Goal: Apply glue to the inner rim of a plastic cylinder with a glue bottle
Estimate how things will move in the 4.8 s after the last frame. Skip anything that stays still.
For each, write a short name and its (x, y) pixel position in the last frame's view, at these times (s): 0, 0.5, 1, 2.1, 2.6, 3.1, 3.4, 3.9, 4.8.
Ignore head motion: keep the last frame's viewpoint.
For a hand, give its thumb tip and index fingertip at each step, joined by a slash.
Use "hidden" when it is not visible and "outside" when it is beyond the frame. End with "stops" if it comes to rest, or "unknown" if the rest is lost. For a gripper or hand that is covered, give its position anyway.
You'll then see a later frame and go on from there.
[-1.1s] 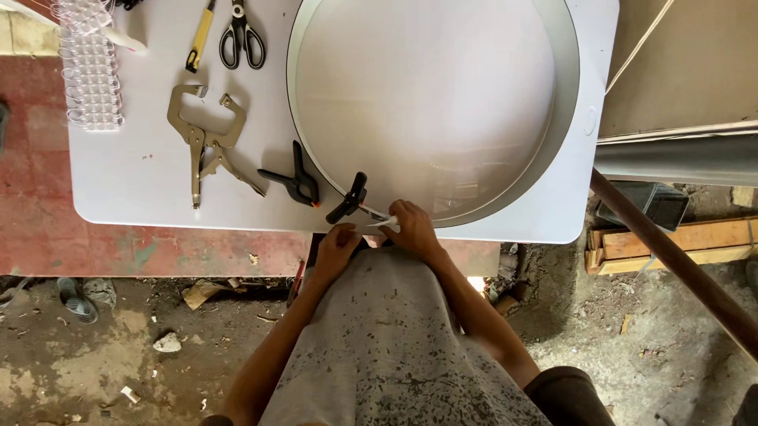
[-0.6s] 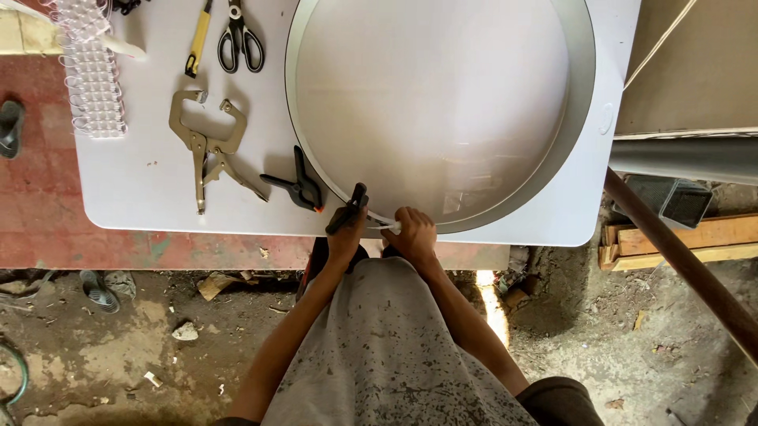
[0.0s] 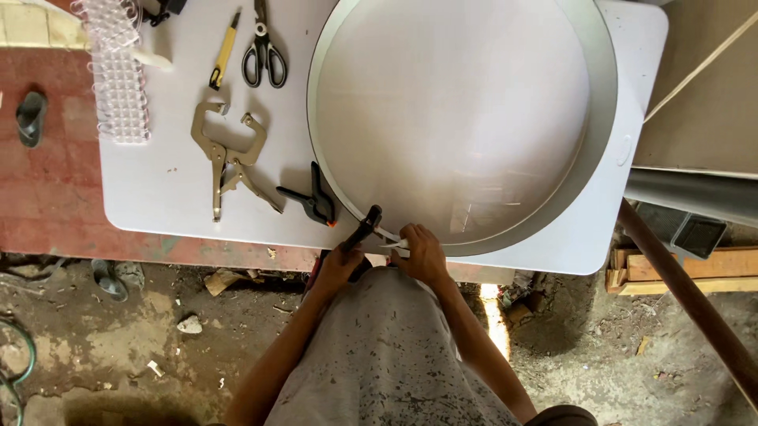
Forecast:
black spring clamp with orange tips: (365, 228) (358, 226) (364, 232) hidden (273, 133) stops
small white glue bottle: (400, 245) (355, 245) (366, 248) hidden (388, 214) (389, 231) (430, 230) (518, 279) (523, 263)
translucent plastic strip: (386, 234) (351, 215) (361, 220) hidden (372, 203) (372, 219) (403, 207) (528, 257) (524, 246)
left hand: (365, 251)/(361, 246) (346, 223)/(355, 204) (356, 216)/(352, 217) (338, 195)/(337, 193) (356, 217)/(357, 214) (355, 216)/(361, 212) (355, 217)/(370, 204) (358, 224)/(364, 217) (358, 237)/(354, 221)
right hand: (391, 251)/(402, 241) (329, 254)/(355, 232) (335, 251)/(364, 240) (217, 123)/(252, 103) (377, 228)/(380, 214) (385, 236)/(383, 228) (423, 235)/(424, 229) (501, 269)/(504, 278) (513, 250)/(526, 257)

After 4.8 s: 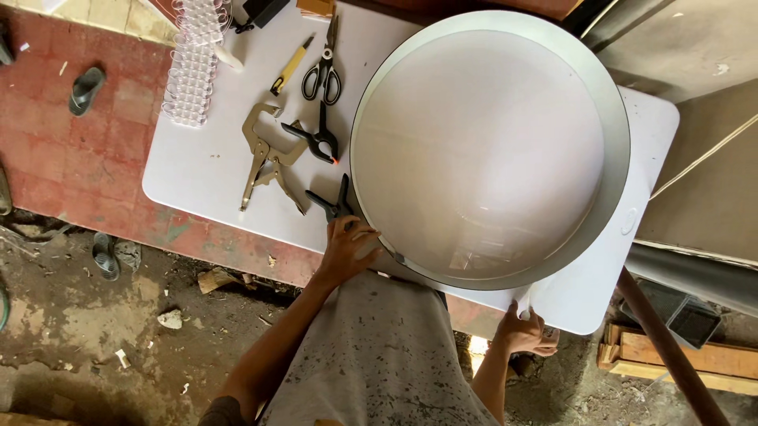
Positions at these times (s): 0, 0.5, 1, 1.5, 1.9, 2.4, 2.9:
small white glue bottle: (525, 314) (558, 329) (386, 172) (311, 116) (293, 114) (301, 122) (301, 122)
translucent plastic strip: (529, 296) (505, 309) (505, 309) hidden hidden hidden hidden
left hand: (381, 249)/(380, 234) (333, 234)/(333, 234) (268, 216)/(239, 196) (246, 209)/(219, 183) (242, 211)/(217, 180) (242, 214)/(221, 184) (223, 200)/(204, 177)
right hand: (518, 298)/(530, 307) (562, 316)/(554, 319) (378, 171)/(373, 169) (309, 121)/(310, 112) (286, 116)/(294, 111) (311, 25)/(305, 5) (309, 26)/(305, 7)

